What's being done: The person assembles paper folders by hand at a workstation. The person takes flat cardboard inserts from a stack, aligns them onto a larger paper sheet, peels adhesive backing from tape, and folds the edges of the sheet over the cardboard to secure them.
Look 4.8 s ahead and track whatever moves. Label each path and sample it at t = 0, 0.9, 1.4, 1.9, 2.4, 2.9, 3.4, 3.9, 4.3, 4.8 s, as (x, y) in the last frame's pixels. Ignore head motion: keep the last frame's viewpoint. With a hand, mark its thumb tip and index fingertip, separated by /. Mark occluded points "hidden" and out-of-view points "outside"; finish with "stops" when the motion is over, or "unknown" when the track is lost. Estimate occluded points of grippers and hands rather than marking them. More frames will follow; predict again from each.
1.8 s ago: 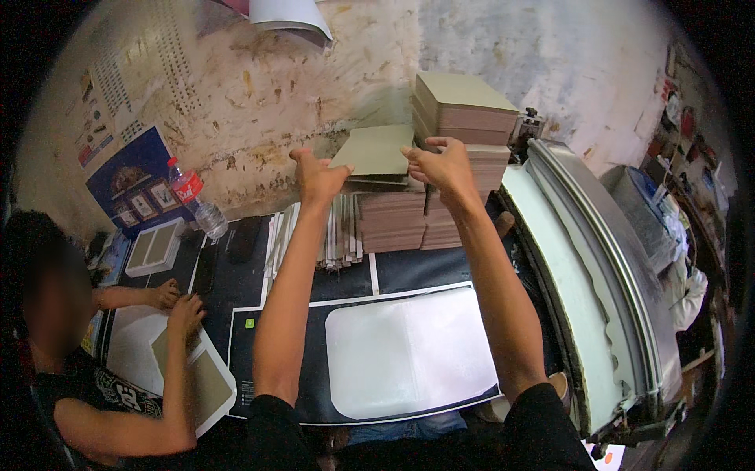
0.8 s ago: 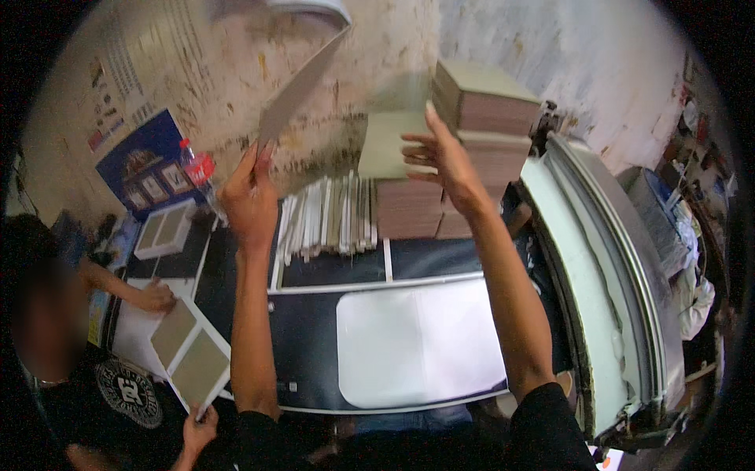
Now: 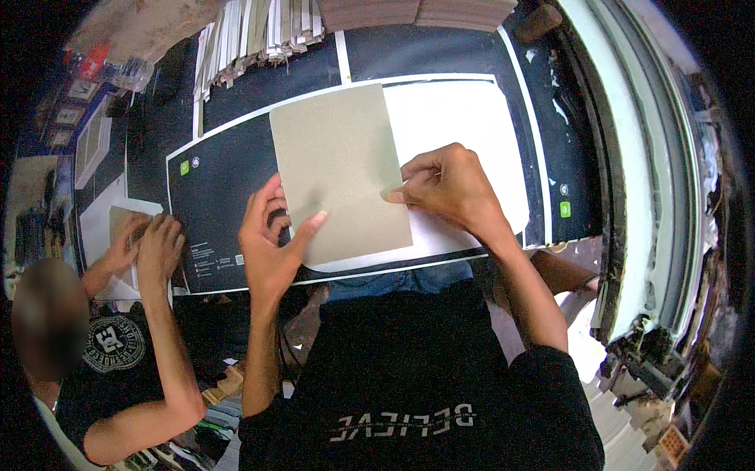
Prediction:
left hand: (322, 217)/(283, 175) (341, 228)/(292, 173) (343, 229)/(292, 172) (344, 202)/(295, 144) (390, 157)/(371, 110) (390, 157)/(368, 110) (388, 157)/(370, 111) (387, 160)/(371, 112) (371, 168)/(354, 124) outside
right hand: (393, 196)/(408, 183) (396, 193)/(407, 175) (394, 194)/(408, 181) (397, 195)/(410, 183) (406, 193)/(411, 181) (402, 190)/(412, 185) (403, 194)/(412, 189) (399, 94)/(397, 59) outside outside

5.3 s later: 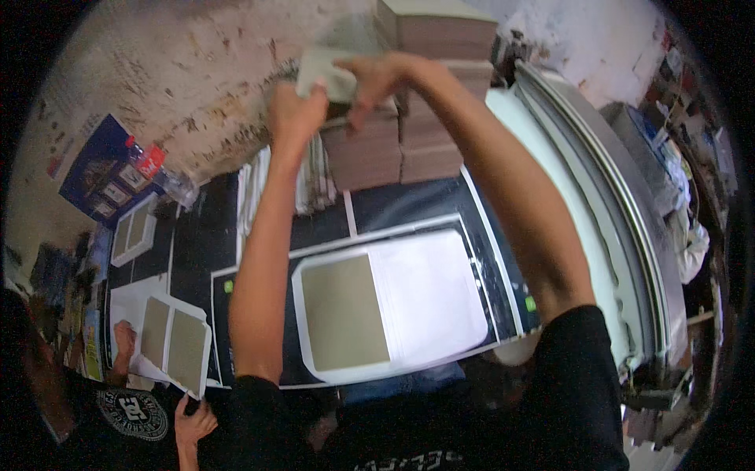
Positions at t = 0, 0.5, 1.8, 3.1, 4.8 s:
grey cardboard panel: (330, 73) (339, 160) (422, 293) stops
left hand: (308, 85)/(289, 95) (191, 104)/(176, 86) (401, 349)/(379, 291) (399, 351)/(389, 291) (276, 199)/(265, 206)
right hand: (346, 133)/(325, 67) (416, 184)/(395, 110) (440, 289)/(461, 261) (429, 321)/(437, 258) (428, 337)/(432, 271)

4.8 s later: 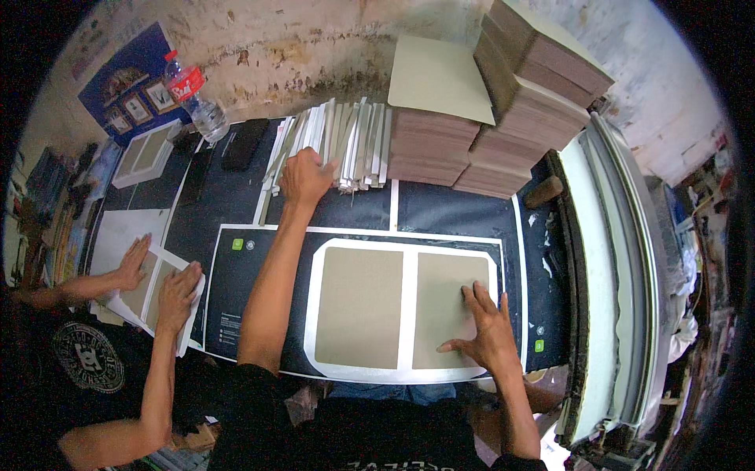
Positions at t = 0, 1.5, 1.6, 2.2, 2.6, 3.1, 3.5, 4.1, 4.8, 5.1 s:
left hand: (332, 159)/(317, 163) (411, 311)/(413, 271) (410, 312)/(412, 270) (410, 312)/(412, 270) (405, 310)/(413, 267) (407, 310)/(413, 267) (407, 311)/(417, 268) (409, 311)/(418, 269) (382, 280)/(376, 250) (344, 263)/(331, 239)
right hand: (444, 352)/(469, 288) (416, 347)/(412, 348) (413, 346)/(411, 348) (412, 343)/(412, 350) (414, 350)/(427, 348) (412, 351)/(428, 347) (415, 350)/(429, 348) (410, 359)/(427, 344) (411, 356)/(430, 346) (381, 292)/(385, 282)

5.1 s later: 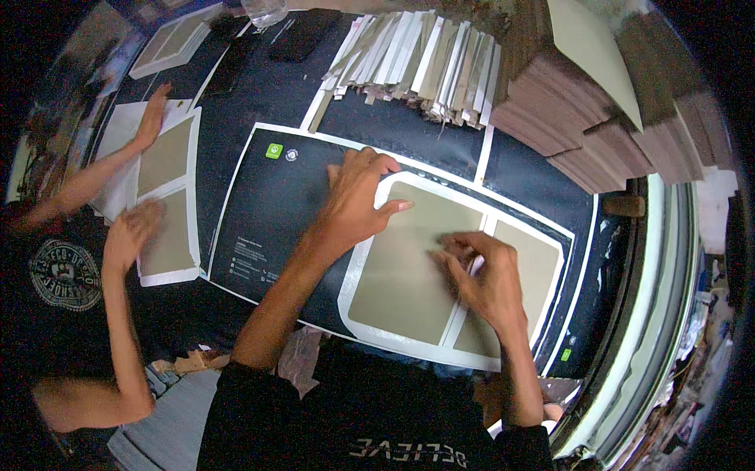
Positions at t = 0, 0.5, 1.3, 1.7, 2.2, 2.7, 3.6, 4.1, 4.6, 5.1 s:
left hand: (402, 203)/(394, 169) (396, 194)/(390, 170) (385, 185)/(388, 176) (381, 181)/(385, 172) (378, 182)/(383, 176) (377, 185)/(382, 179) (383, 183)/(384, 178) (387, 182)/(389, 175) (383, 187)/(380, 156) (383, 185)/(373, 145)
right hand: (444, 254)/(449, 241) (412, 180)/(419, 175) (413, 182)/(411, 170) (408, 181)/(404, 173) (418, 197)/(403, 177) (414, 227)/(419, 219) (416, 184)/(402, 169) (421, 214)/(407, 184) (422, 219)/(405, 190) (413, 193)/(401, 176)

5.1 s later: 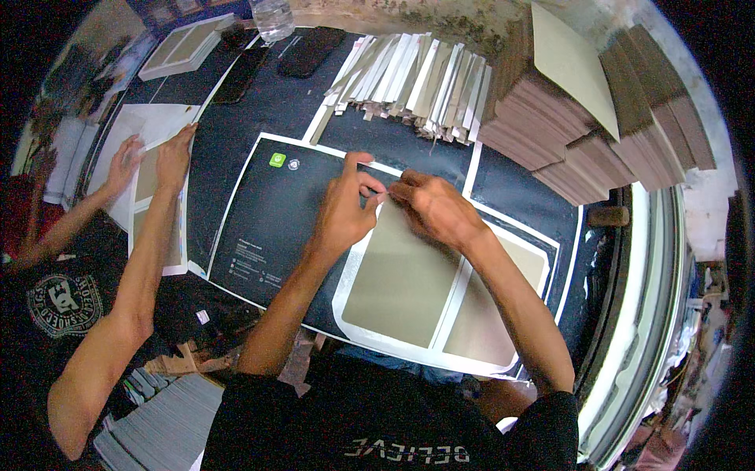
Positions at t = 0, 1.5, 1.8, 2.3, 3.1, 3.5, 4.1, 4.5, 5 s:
large white paper sheet: (453, 285) (446, 301) (446, 302) (453, 287) stops
left hand: (379, 197)/(370, 159) (397, 240)/(385, 191) (400, 244)/(392, 189) (371, 199)/(352, 158) (383, 216)/(363, 160) (391, 226)/(374, 163) (396, 244)/(367, 172) (395, 245)/(352, 165) (399, 242)/(363, 154)
right hand: (406, 205)/(395, 189) (417, 247)/(407, 213) (418, 243)/(412, 199) (408, 204)/(394, 170) (408, 204)/(390, 191) (409, 227)/(398, 199) (414, 212)/(406, 151) (410, 219)/(393, 167) (406, 227)/(400, 185)

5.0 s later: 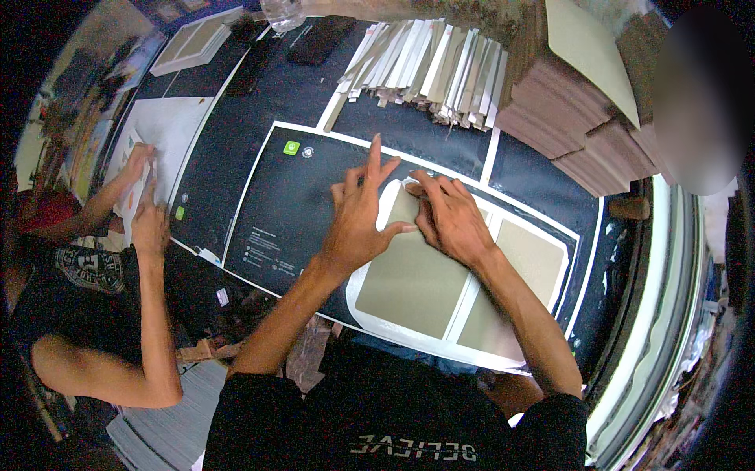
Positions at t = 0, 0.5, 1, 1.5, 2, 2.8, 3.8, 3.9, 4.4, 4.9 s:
large white paper sheet: (468, 278) (471, 278) (471, 278) (448, 277) stops
left hand: (414, 231)/(374, 140) (403, 224)/(399, 147) (482, 220)/(476, 207) (544, 249)/(558, 238) (546, 240)/(552, 239) (541, 246)/(562, 237) (542, 248)/(555, 240) (544, 246)/(557, 238) (547, 238)/(555, 237) (548, 239)/(554, 235)
right hand: (421, 215)/(414, 171) (419, 214)/(422, 176) (432, 279)/(482, 236) (552, 267)/(566, 252) (559, 262)/(562, 253) (549, 264)/(558, 254) (561, 261)/(565, 250) (560, 261)/(560, 250) (559, 259)/(560, 251) (553, 274)/(558, 256)

